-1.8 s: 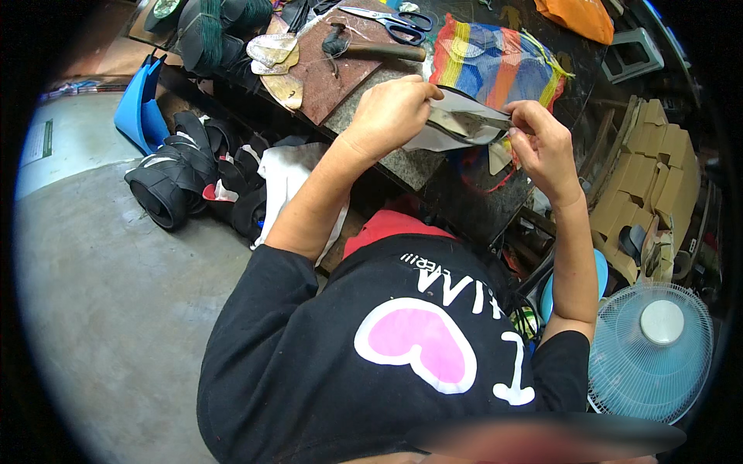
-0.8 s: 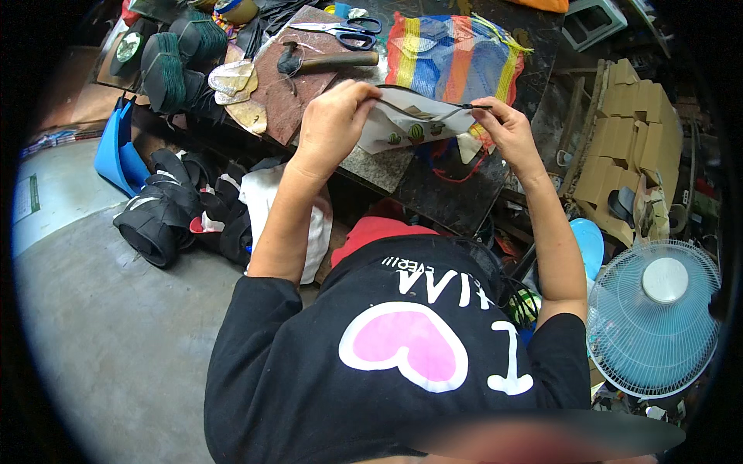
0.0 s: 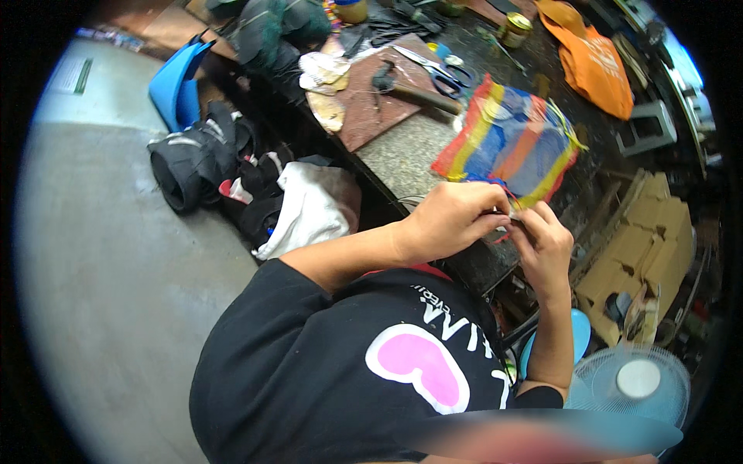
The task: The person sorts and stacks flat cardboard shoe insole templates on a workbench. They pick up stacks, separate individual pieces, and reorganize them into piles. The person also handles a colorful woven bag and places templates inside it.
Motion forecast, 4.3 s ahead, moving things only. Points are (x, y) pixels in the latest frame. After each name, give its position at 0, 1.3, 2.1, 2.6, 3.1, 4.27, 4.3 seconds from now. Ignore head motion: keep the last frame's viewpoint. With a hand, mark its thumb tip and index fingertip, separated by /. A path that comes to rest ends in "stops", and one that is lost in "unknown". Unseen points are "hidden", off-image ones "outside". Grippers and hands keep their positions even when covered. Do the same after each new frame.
translucent zipper pouch: (502, 227) (482, 201) (484, 203) (501, 212) (504, 270) hidden hidden
colorful striped woven mesh bag: (511, 143) (511, 143) (511, 143) (511, 143) (511, 143) (551, 149) (549, 147)
left hand: (502, 218)/(499, 209) (478, 169)/(480, 155) (459, 177)/(452, 167) (467, 204)/(476, 187) (501, 258)/(520, 247) (550, 219)/(593, 207) (549, 214)/(588, 201)
right hand: (508, 224)/(515, 220) (499, 192)/(504, 189) (518, 205)/(520, 200) (546, 223)/(552, 214) (513, 268)/(506, 244) (569, 186)/(551, 173) (569, 182)/(551, 170)

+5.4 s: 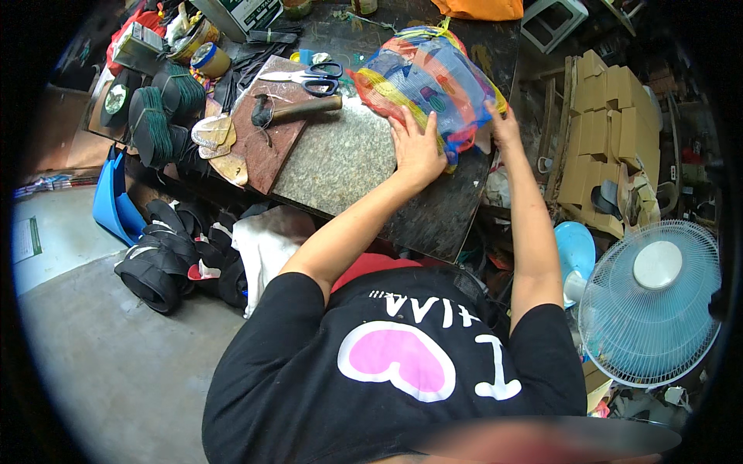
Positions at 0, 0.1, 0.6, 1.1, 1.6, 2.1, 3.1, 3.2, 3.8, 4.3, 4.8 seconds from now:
colorful striped woven mesh bag: (430, 85) (432, 87) (480, 83) (466, 90) stops
bunch of cardboard shoe templates: (218, 143) (218, 143) (218, 143) (218, 143) (218, 143) (218, 143) (218, 143) (218, 143) (218, 143) (230, 123) (260, 142)
left hand: (443, 153)/(430, 110) (449, 151)/(438, 108) (456, 124)/(464, 99) (347, 162)/(346, 154) (342, 161)/(341, 155) (347, 161)/(344, 153) (364, 212)/(355, 187) (361, 215)/(353, 191) (319, 223)/(314, 215) (220, 125)/(195, 128) (246, 147)/(220, 134)
right hand: (489, 103)/(494, 102) (480, 111)/(486, 111) (499, 131)/(502, 139) (432, 188)/(426, 161) (386, 179)/(379, 160) (387, 178)/(378, 160) (387, 169)/(377, 153) (373, 166)/(360, 151) (330, 158)/(309, 150) (329, 160)/(310, 151) (331, 153)/(314, 149)

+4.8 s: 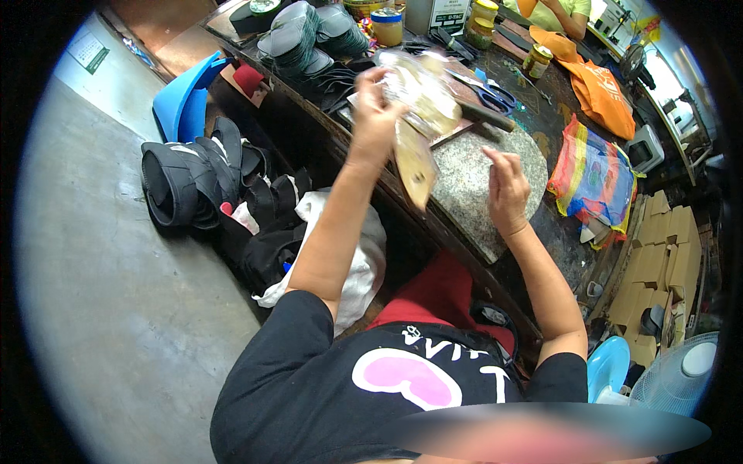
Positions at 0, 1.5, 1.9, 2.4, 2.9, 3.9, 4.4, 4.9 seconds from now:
bunch of cardboard shoe templates: (418, 114) (485, 165) stops
stack of black cut shoe pieces: (431, 47) (431, 47) (431, 47) (431, 47) (431, 47) (432, 44) (436, 44) (413, 8)
left hand: (408, 105)/(391, 74) (375, 76)/(388, 61) (373, 77)/(390, 61) (413, 49)/(419, 33) (417, 68)/(441, 52) (428, 41)/(423, 43) (425, 46)/(423, 38) (408, 15)/(398, 6)

